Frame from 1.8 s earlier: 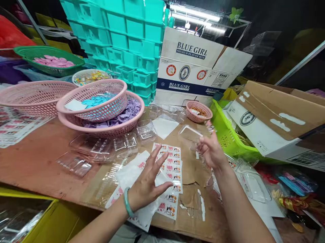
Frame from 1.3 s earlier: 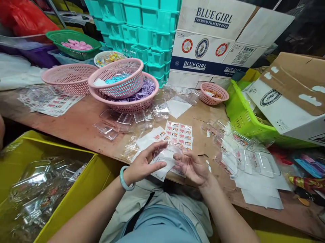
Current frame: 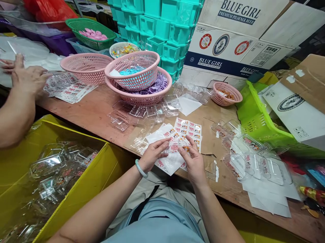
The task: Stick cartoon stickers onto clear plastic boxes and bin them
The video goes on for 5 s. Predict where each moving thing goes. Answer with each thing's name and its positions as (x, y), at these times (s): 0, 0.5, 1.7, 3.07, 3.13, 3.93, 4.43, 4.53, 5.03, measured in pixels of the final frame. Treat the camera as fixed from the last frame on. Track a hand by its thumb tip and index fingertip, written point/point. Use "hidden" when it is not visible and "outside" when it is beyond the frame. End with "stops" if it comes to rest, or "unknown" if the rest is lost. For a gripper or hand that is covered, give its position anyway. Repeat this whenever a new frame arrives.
white sticker backing sheet: (168, 154) (168, 154) (168, 154) (168, 154) (168, 154) (165, 151) (178, 157) (176, 159) (161, 145)
clear plastic box: (176, 143) (176, 143) (190, 149) hidden hidden hidden hidden hidden hidden
cartoon sticker: (176, 147) (176, 147) (189, 153) hidden hidden hidden hidden hidden hidden
left hand: (169, 143)/(172, 139) (168, 143)/(172, 139) (189, 156)/(188, 145) (174, 145)/(180, 137) (171, 142)/(177, 135) (154, 152)/(154, 144) (167, 155)/(172, 151) (169, 158)/(179, 155) (170, 152)/(172, 147)
right hand: (180, 148)/(178, 148) (179, 148)/(177, 146) (197, 156)/(195, 144) unknown

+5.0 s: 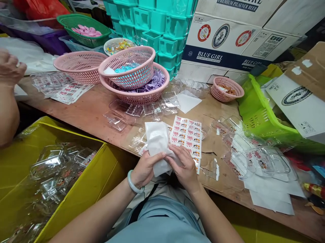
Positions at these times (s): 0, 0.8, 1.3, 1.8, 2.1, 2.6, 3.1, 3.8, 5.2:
white sticker backing sheet: (158, 145) (168, 147) stops
clear plastic box: hidden hidden hidden (189, 132) (180, 141) (176, 141) (176, 144) (174, 145) (185, 145)
cartoon sticker: hidden (206, 137) (188, 147) (213, 114) (190, 129) (194, 141) (179, 148) (175, 148) (188, 148)
left hand: (167, 152)/(169, 146) (158, 153)/(152, 142) (184, 148)/(185, 150) (179, 137)/(180, 124) (173, 148)/(175, 133) (168, 143)/(169, 139) (167, 144)/(169, 139) (166, 143)/(169, 140) (187, 150)/(183, 136)
right hand: (168, 157)/(168, 147) (206, 148)/(206, 140) (195, 148)/(193, 144) (200, 140)/(210, 119) (189, 151)/(190, 131) (190, 143)/(191, 143) (183, 149)/(184, 154) (181, 150)/(182, 153) (191, 146)/(195, 136)

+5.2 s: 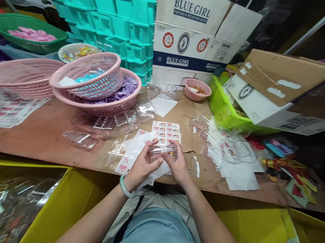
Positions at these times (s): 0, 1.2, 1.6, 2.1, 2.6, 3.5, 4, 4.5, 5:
white sticker backing sheet: (142, 154) (147, 158) (147, 156) (151, 159) (147, 160) (152, 169) stops
clear plastic box: hidden hidden hidden hidden (143, 111) (143, 111) (145, 108) (159, 136) (155, 152)
cartoon sticker: hidden (157, 143) (169, 140) (182, 137) (194, 134) hidden hidden (170, 128) (173, 136)
left hand: (163, 158)/(159, 143) (139, 147)/(138, 137) (146, 151)/(151, 148) (147, 155)/(153, 148) (135, 155)/(128, 140) (147, 146)/(149, 140) (146, 135)/(148, 119) (155, 153)/(162, 139) (147, 152)/(151, 145)
right hand: (167, 151)/(172, 140) (159, 144)/(166, 136) (153, 155)/(152, 149) (157, 153)/(158, 148) (197, 136)/(196, 135) (152, 122)/(146, 106) (151, 122)/(147, 102) (165, 131)/(163, 124) (166, 143)/(170, 136)

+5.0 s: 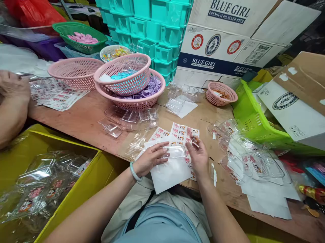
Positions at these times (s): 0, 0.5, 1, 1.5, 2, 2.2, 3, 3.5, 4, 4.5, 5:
white sticker backing sheet: (168, 167) (168, 167) (168, 167) (168, 167) (168, 167) (168, 167) (168, 167) (168, 167) (168, 167) (167, 162) (155, 185)
clear plastic box: (174, 106) (174, 106) (174, 106) (174, 106) (174, 106) (174, 106) (174, 106) (175, 120) (149, 124) (159, 135) (159, 135)
cartoon sticker: (193, 138) (178, 158) (177, 158) (177, 158) (177, 155) (183, 158) hidden hidden hidden hidden hidden
cartoon sticker: hidden hidden hidden hidden hidden hidden hidden hidden (169, 144) (169, 145) (168, 165)
left hand: (167, 149)/(170, 144) (167, 149)/(171, 145) (167, 149)/(170, 145) (167, 149)/(170, 145) (172, 154)/(170, 145) (174, 156)/(174, 145) (173, 155)/(177, 148) (168, 139)/(170, 122) (155, 130)/(149, 120) (153, 155)/(150, 151) (152, 165)/(158, 163)
right hand: (187, 144)/(190, 138) (179, 157)/(180, 161) (177, 156)/(181, 162) (177, 154)/(180, 161) (188, 154)/(195, 152) (184, 155)/(191, 146) (183, 121)/(192, 110) (178, 114)/(172, 115) (180, 126)/(185, 114) (170, 188)/(160, 175) (161, 180)/(163, 164)

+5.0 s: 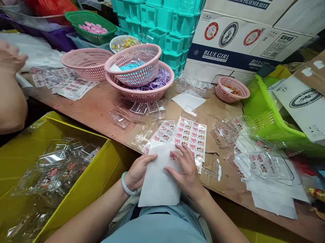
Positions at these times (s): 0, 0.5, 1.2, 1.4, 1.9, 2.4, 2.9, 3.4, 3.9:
white sticker backing sheet: (161, 174) (171, 164) (187, 167) (183, 167) (182, 164) stops
clear plastic box: (165, 128) (165, 128) (165, 128) (165, 128) (165, 131) (177, 141) (183, 145) stops
cartoon sticker: (176, 155) (200, 152) (238, 146) (227, 148) (201, 151) (206, 142) (188, 149) (183, 149) (183, 149)
left hand: (159, 155)/(165, 153) (172, 154)/(176, 150) (177, 147)/(172, 135) (181, 157)/(182, 153) (169, 139)/(169, 129) (173, 139)/(170, 132) (176, 143)/(177, 138) stops
right hand: (167, 170)/(170, 155) (181, 161)/(177, 152) (242, 150)/(238, 144) (196, 159)/(195, 148) (196, 149)/(193, 148) (200, 142)/(197, 141) (188, 149)/(186, 150) (183, 148)/(181, 150) (183, 148)/(182, 153)

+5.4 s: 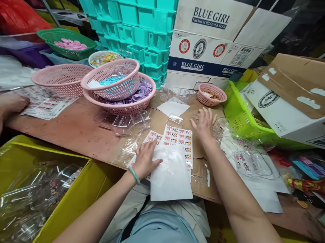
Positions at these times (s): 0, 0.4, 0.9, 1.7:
white sticker backing sheet: (171, 172) (190, 174) (302, 197) (305, 181)
clear plastic box with sticker: (207, 140) (207, 140) (207, 140) (210, 155)
left hand: (161, 157)/(160, 143) (183, 155)/(181, 152) (259, 195)/(275, 175) (241, 158)/(235, 152)
right hand: (190, 120)/(196, 114) (208, 166)/(207, 155) outside (254, 148)/(269, 144)

